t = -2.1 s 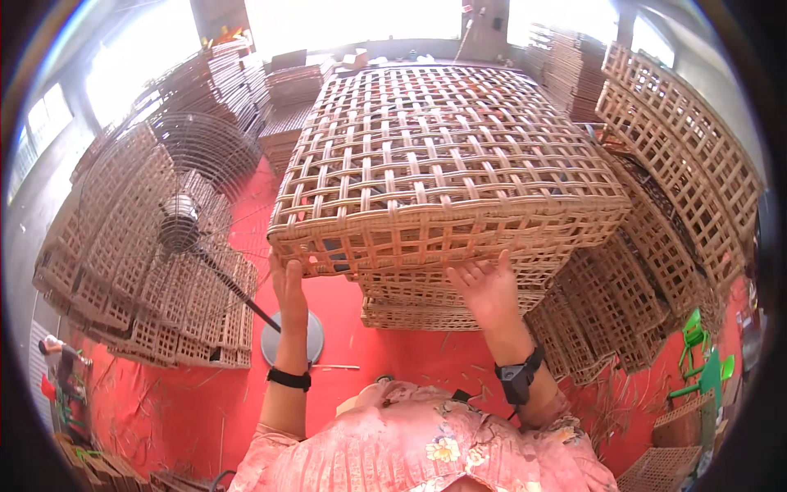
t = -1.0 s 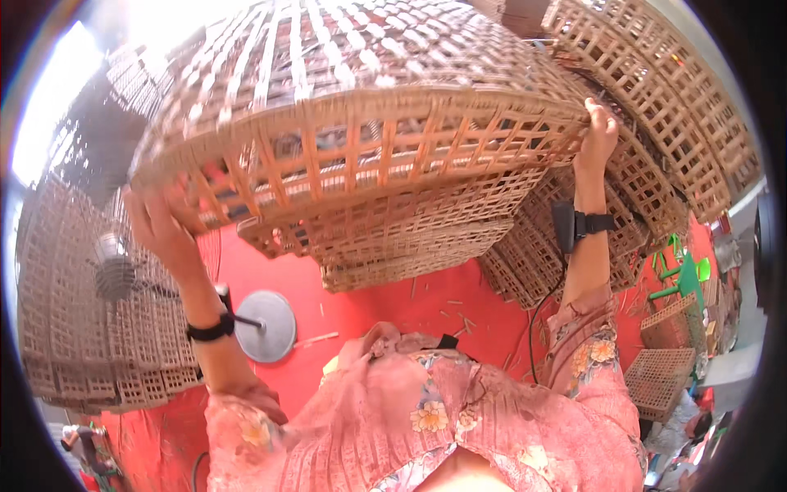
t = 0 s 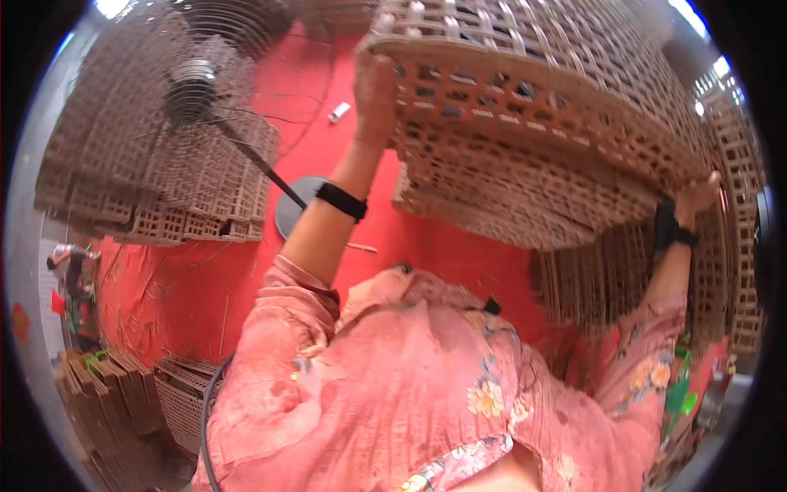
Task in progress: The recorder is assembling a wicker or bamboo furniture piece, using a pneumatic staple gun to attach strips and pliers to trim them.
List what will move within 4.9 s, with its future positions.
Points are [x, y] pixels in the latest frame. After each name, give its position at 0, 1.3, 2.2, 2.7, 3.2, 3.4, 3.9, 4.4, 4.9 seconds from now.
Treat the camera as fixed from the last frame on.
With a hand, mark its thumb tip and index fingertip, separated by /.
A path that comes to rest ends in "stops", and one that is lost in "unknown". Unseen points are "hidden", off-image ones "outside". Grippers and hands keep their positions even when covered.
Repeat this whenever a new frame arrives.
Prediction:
woven wicker basket: [541, 86] [513, 70] [513, 70] [513, 70] [513, 70] [513, 70] [513, 70] [513, 70] hidden
left hand: [381, 60]/[382, 44] [330, 118]/[347, 110] [340, 144]/[351, 141] [349, 160]/[358, 155] [369, 192]/[375, 175] [367, 142]/[384, 132] [330, 291]/[335, 299] [307, 336]/[301, 333] [355, 330]/[351, 326]
right hand: [710, 173]/[695, 159] [642, 170]/[637, 172] [596, 195]/[598, 193] [598, 194]/[594, 205] [616, 192]/[608, 192] [614, 200]/[604, 197] [574, 328]/[565, 325] [465, 435]/[459, 433] [367, 473]/[362, 469]

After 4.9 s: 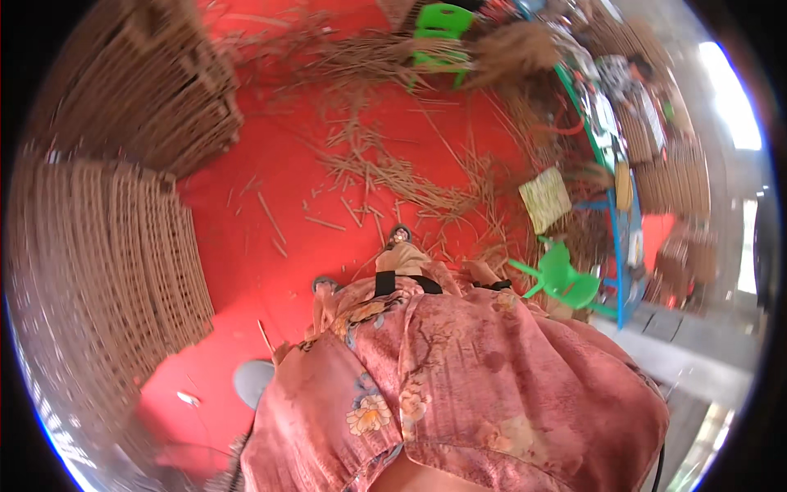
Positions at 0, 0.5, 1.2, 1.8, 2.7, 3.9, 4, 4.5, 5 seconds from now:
woven wicker basket with black corner braces: hidden [486, 321] [486, 321] [488, 316] [496, 315] [500, 274] [503, 250] [490, 155] [502, 83]
left hand: [296, 322]/[297, 325] [309, 221]/[308, 213] [433, 152]/[426, 153] [400, 224]/[410, 192] [397, 222]/[412, 193] [486, 227]/[487, 215] [513, 226]/[519, 216] [518, 163]/[498, 157] [533, 110]/[517, 105]
right hand: [462, 261]/[460, 265] [501, 262]/[496, 261] [380, 356]/[374, 355] [447, 316]/[443, 321] [471, 328]/[467, 335] [515, 317]/[505, 328] [517, 300]/[509, 311] [520, 191]/[523, 206] [543, 141]/[543, 135]

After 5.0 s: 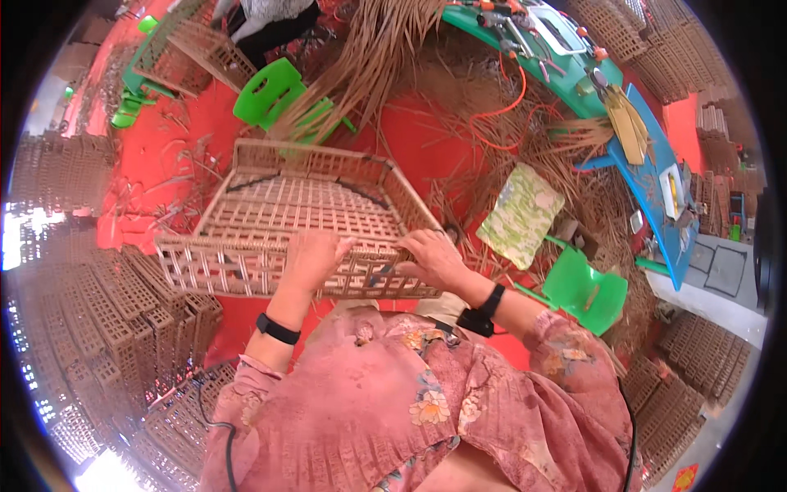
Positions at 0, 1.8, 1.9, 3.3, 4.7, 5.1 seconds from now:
woven wicker basket with black corner braces: [301, 228] [388, 155] [384, 155] [363, 166] [413, 189] [412, 202]
left hand: [356, 243]/[333, 251] [365, 140]/[367, 164] [353, 153]/[358, 177] [501, 241]/[504, 246] [383, 192]/[386, 213] [437, 189]/[433, 206]
right hand: [400, 268]/[403, 247] [535, 164]/[538, 170] [538, 167]/[542, 173] [368, 97]/[362, 88] [452, 142]/[436, 130] [491, 180]/[475, 165]

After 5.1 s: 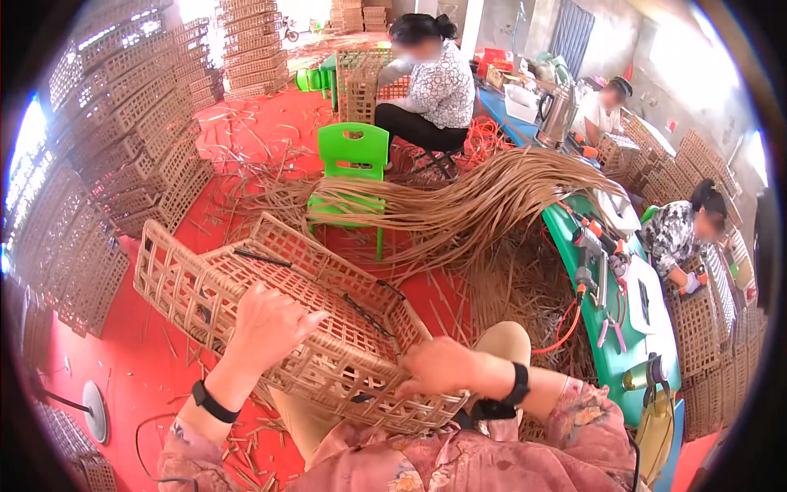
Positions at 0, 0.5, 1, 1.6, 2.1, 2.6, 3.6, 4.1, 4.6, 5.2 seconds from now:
woven wicker basket with black corner braces: [301, 320] [347, 305] [426, 255] [439, 277] [420, 295] [411, 296] [340, 251] [340, 217] [360, 242] [371, 231]
left hand: [316, 316]/[293, 326] [413, 274]/[410, 257] [426, 340]/[405, 312] [445, 368]/[420, 333] [406, 373]/[377, 336] [377, 355]/[362, 324] [275, 276]/[266, 254] [212, 253]/[206, 228] [305, 270]/[313, 239] [289, 267]/[292, 238]
right hand: [402, 394]/[407, 364] [385, 307]/[379, 302] [479, 253]/[475, 262] [500, 261]/[494, 269] [459, 285]/[450, 295] [448, 218]/[438, 218] [334, 151]/[328, 153] [294, 135]/[291, 136] [427, 205]/[419, 203] [526, 230]/[524, 232]

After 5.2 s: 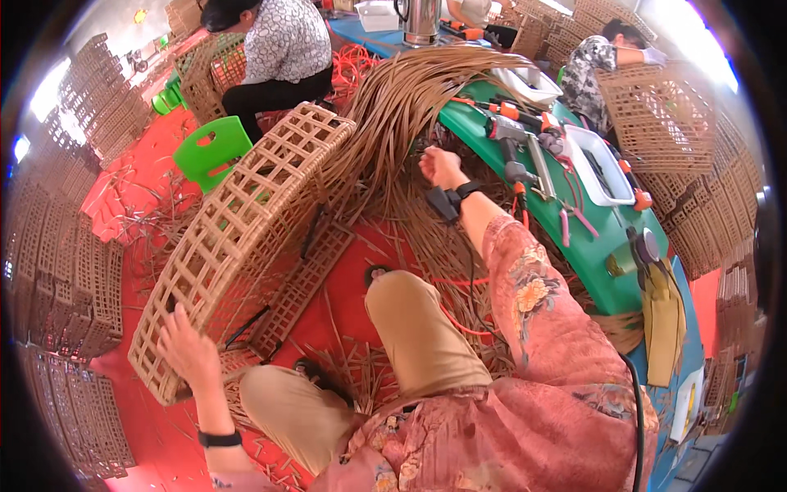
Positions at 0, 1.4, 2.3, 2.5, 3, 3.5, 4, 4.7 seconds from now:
woven wicker basket with black corner braces: [246, 246] [267, 236] [271, 226] [282, 225] [272, 225] [267, 235] [255, 242] [235, 257]
long wicker strips: hidden hidden hidden [436, 103] [449, 105] [457, 124] [430, 134] [425, 319]
left hand: [192, 333]/[177, 305] [187, 363]/[166, 339] [194, 343]/[168, 334] [204, 335]/[178, 325] [198, 329]/[178, 323] [193, 351]/[170, 327] [196, 344]/[173, 316] [206, 321]/[173, 300]
right hand: [427, 146]/[425, 150] [403, 109]/[405, 108] [410, 84]/[421, 86] [429, 87]/[436, 91] [449, 88]/[449, 94] [463, 111]/[461, 104] [436, 116]/[428, 119] [415, 412]/[419, 413]

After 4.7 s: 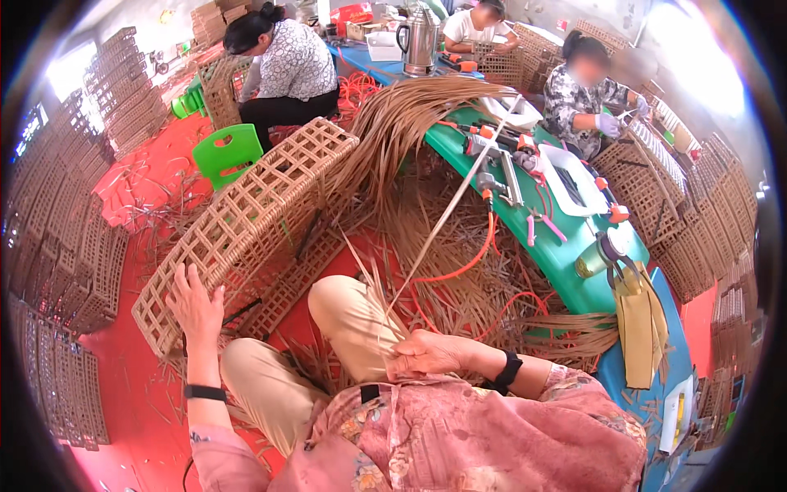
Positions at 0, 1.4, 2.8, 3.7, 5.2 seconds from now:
long wicker strips: [403, 289] [319, 275] [341, 313] [329, 306] [306, 352]
left hand: [215, 289]/[190, 264] [275, 304]/[328, 294] [379, 348]/[388, 359] [257, 308]/[266, 287] [276, 320]/[288, 325]
right hand: [391, 370]/[396, 377] [339, 376]/[342, 383] [318, 273]/[300, 275] [348, 317]/[342, 326] [335, 356]/[327, 354]

